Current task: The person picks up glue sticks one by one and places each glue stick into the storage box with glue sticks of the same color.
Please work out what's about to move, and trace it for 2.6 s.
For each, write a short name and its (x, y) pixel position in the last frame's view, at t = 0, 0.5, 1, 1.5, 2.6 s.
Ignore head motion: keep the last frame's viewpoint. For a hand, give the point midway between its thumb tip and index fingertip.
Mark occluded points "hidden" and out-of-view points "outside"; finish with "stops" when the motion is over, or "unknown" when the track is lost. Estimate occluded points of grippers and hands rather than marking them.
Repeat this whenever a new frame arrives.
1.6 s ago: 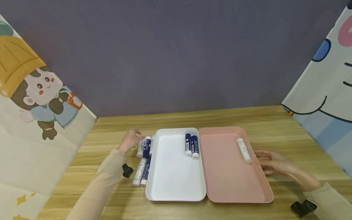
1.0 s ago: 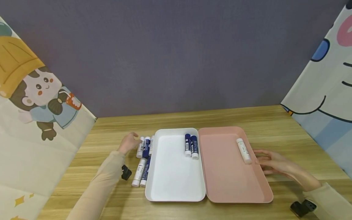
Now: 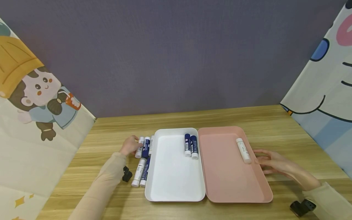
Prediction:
white glue stick: (140, 148) (140, 148) (139, 146) (139, 144) (154, 135)
left hand: (140, 144) (140, 144) (139, 143) (140, 140) (155, 131)

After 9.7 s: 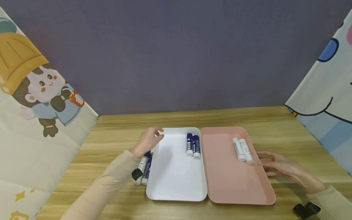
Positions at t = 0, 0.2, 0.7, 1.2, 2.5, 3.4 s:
blue glue stick: (147, 153) (147, 153) (147, 153) (148, 146) (147, 145) (148, 138)
left hand: (165, 134) (160, 134) (153, 136) (148, 138) (148, 141) (149, 133)

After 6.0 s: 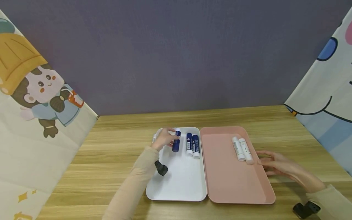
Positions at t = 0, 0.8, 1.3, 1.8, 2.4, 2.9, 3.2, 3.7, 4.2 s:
left hand: (179, 135) (180, 139) (180, 139) (180, 134) (178, 132) (172, 134) (167, 135) (157, 137) (148, 144)

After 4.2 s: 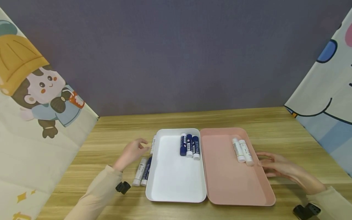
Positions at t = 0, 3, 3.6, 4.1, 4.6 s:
white glue stick: (140, 172) (140, 170) (141, 162) (149, 156) (158, 150)
left hand: (149, 146) (142, 161) (144, 154) (152, 148) (161, 142)

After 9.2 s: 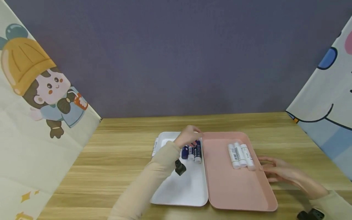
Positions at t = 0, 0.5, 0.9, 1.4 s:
left hand: (205, 134) (179, 132) (163, 133) (155, 139)

